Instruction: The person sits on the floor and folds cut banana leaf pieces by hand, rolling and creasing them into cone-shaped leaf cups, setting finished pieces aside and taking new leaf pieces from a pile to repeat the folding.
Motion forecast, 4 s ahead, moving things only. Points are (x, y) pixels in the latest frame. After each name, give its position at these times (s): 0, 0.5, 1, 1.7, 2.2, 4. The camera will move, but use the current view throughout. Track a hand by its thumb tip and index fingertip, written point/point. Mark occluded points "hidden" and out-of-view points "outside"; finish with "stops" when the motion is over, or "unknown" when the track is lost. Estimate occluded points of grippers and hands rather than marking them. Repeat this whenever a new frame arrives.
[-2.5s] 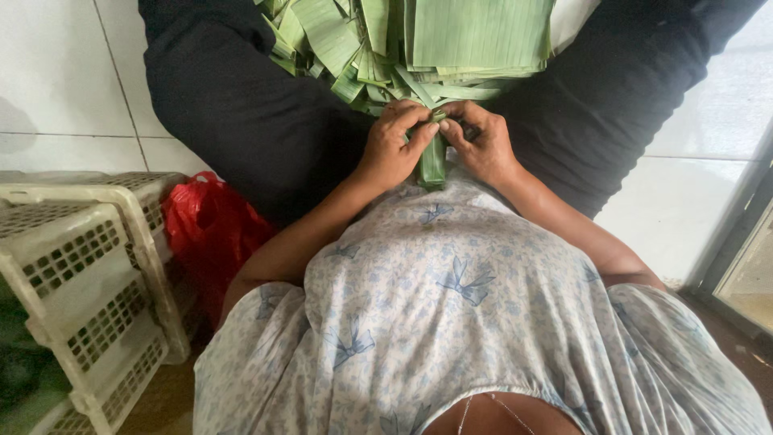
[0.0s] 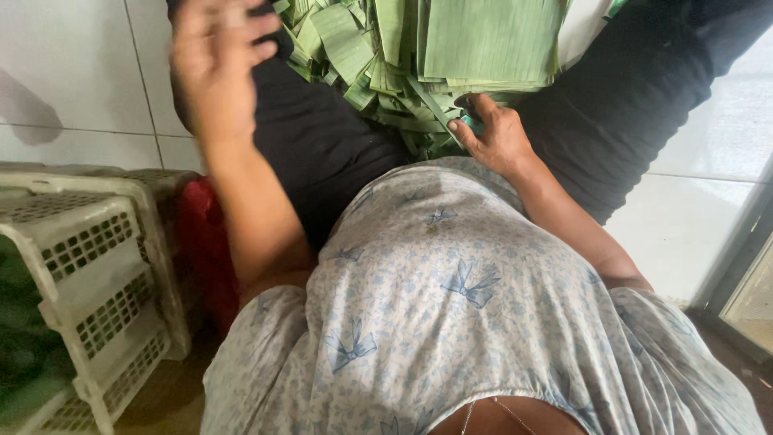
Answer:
small teal stapler: (467, 117) (487, 103) (457, 63) (500, 65) (492, 75) hidden
small pale banana leaf piece: (342, 40) (353, 54) (419, 48) (468, 44) (445, 78) (420, 48)
narrow banana leaf scrap: hidden hidden hidden (362, 47) (408, 41) outside
left hand: (237, 14)/outside (329, 9)/outside (407, 18)/outside (358, 30)/(353, 9) (399, 29)/(400, 14) (407, 32)/(417, 26)
right hand: (454, 124)/(466, 103) (468, 100)/(474, 84) (426, 59)/(441, 54) (479, 31)/(487, 54) (458, 59)/(466, 75) outside

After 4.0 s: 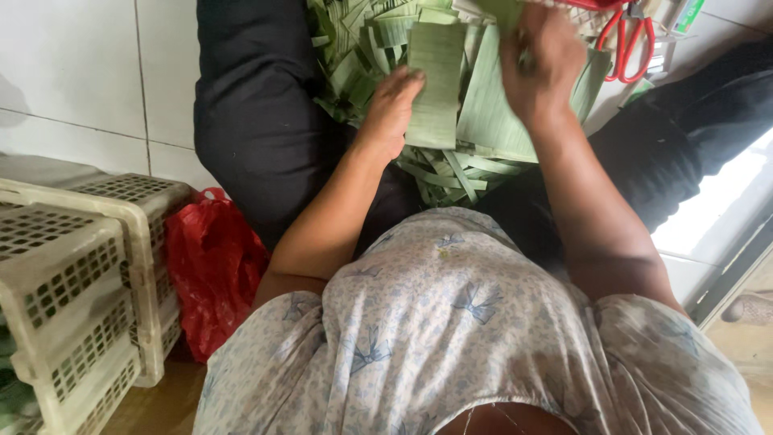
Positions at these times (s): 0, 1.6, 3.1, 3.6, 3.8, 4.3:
small teal stapler: hidden hidden (511, 124) (489, 150) (498, 143) (489, 144)
small pale banana leaf piece: (435, 85) (442, 101) (461, 106) (459, 110) (464, 108) (456, 130)
left hand: (426, 67)/(436, 63) (436, 90)/(445, 83) (459, 97)/(473, 85) (446, 94)/(461, 96) (460, 119)/(463, 112) (443, 141)/(448, 125)
right hand: (509, 23)/(509, 16) (528, 23)/outside (488, 110)/(509, 91) (464, 140)/(479, 119) (473, 126)/(484, 115) (461, 152)/(471, 117)

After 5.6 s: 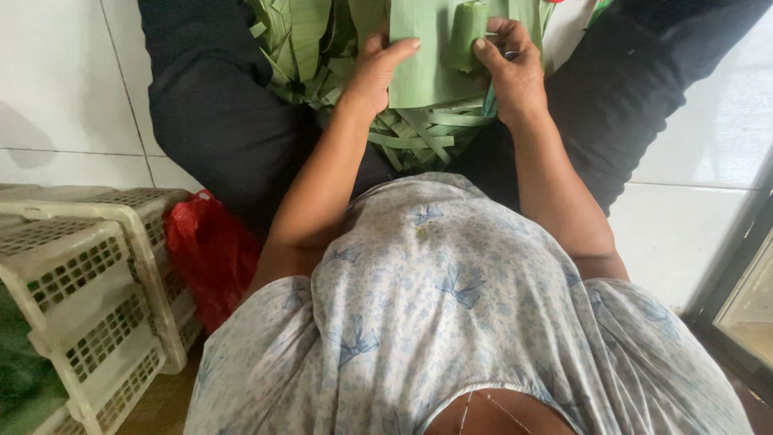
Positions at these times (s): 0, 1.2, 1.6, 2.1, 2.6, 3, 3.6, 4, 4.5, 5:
small teal stapler: (493, 87) (461, 106) (461, 99) (467, 109) (474, 119) (475, 126) (477, 134) (472, 143) (472, 130) (478, 133)
small pale banana leaf piece: (467, 36) (443, 49) hidden hidden hidden hidden hidden hidden hidden hidden
large banana leaf sheet: (432, 48) (418, 46) (414, 105) (398, 87) (415, 112) (407, 134) (413, 156) (412, 158) (407, 171) (412, 169)
left hand: (426, 31)/(431, 11) (370, 58)/(412, 43) (435, 110)/(438, 83) (433, 102)/(422, 63) (425, 103)/(418, 73) (424, 123)/(430, 81) (444, 136)/(437, 94) (427, 101)/(433, 97) (426, 115)/(427, 103) (430, 112)/(431, 109)
right hand: (478, 43)/(484, 26) (455, 60)/(464, 44) (438, 98)/(434, 85) (426, 128)/(431, 83) (443, 113)/(444, 93) (454, 100)/(456, 98) (448, 100)/(456, 98) (448, 96)/(452, 101) (444, 121)/(446, 109) (449, 122)/(452, 112)

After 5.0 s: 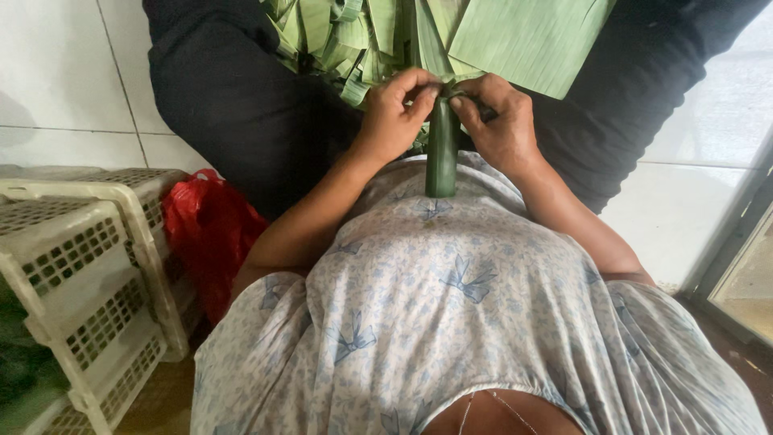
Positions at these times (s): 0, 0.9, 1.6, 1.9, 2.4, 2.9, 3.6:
small teal stapler: (486, 112) (456, 119) (443, 127) (472, 109) (489, 120) (491, 137) hidden
large banana leaf sheet: (442, 140) (411, 145) (397, 168) (407, 146) (436, 65) (443, 132) (431, 155)
left hand: (437, 91)/(438, 88) (435, 92)/(432, 99) (438, 114)/(428, 115) (434, 100)/(436, 107) (447, 91)/(433, 53) (447, 109)/(449, 84) (430, 135)/(416, 117)
right hand: (456, 101)/(460, 91) (444, 132)/(450, 95) (433, 141)/(453, 124) (452, 119)/(458, 76) (464, 119)/(469, 89) (464, 108)/(471, 97) (440, 133)/(444, 124)

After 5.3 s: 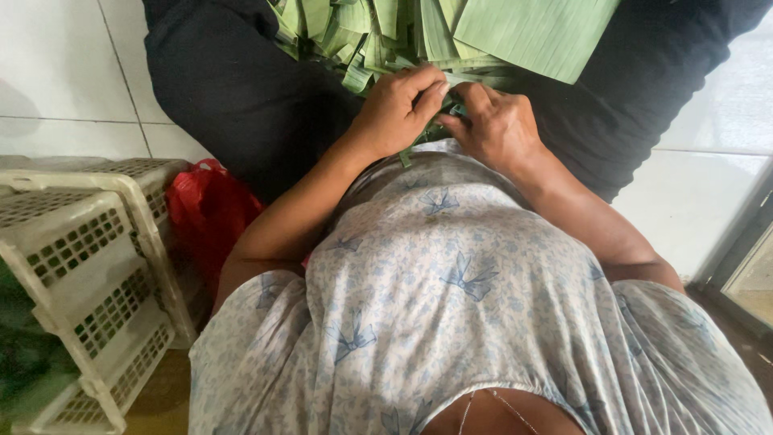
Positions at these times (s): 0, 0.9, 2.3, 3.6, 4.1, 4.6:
small teal stapler: (457, 109) (499, 55) hidden hidden hidden hidden
yellow-green banana leaf piece with brown patch: hidden hidden (424, 10) (402, 9) (402, 25) (417, 20)
left hand: (442, 88)/(440, 86) outside outside outside (416, 14)/outside outside
right hand: (439, 120)/(458, 92) (487, 62)/(495, 24) outside/(473, 3) unknown

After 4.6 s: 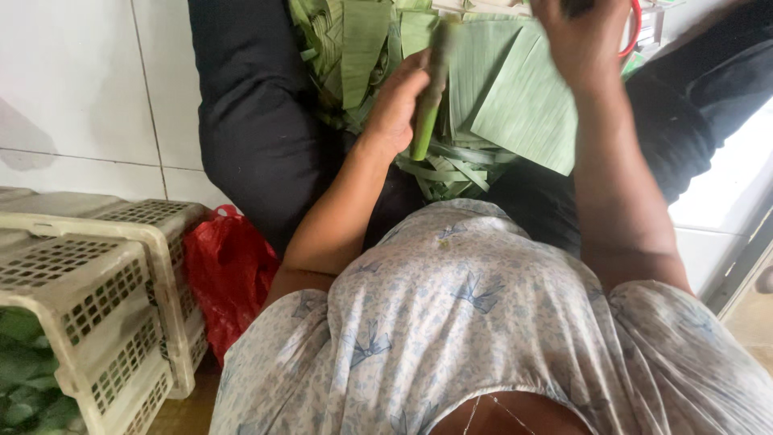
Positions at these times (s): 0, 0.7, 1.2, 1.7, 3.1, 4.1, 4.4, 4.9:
small teal stapler: hidden hidden (501, 112) (488, 142) (511, 110) (471, 153) (476, 154) (480, 167)
large banana leaf sheet: (531, 103) (531, 103) (531, 103) (531, 103) (478, 98) (456, 132) (462, 139) (457, 176)
yellow-green banana leaf piece with brown patch: (431, 89) (448, 100) (465, 86) (457, 106) (482, 92) hidden hidden hidden
left hand: (430, 59)/(446, 58) (445, 77)/(459, 68) (464, 95)/(472, 88) (444, 88)/(461, 86) (451, 59)/(472, 65) (461, 134)/(454, 102) (447, 132)/(448, 108) (455, 153)/(450, 123)
right hand: (538, 14)/outside (474, 127)/(458, 107) (472, 108)/(490, 90) (468, 126)/(472, 103) (489, 94)/(501, 86) (443, 155)/(458, 117) (450, 152)/(464, 119) (463, 135)/(466, 111)

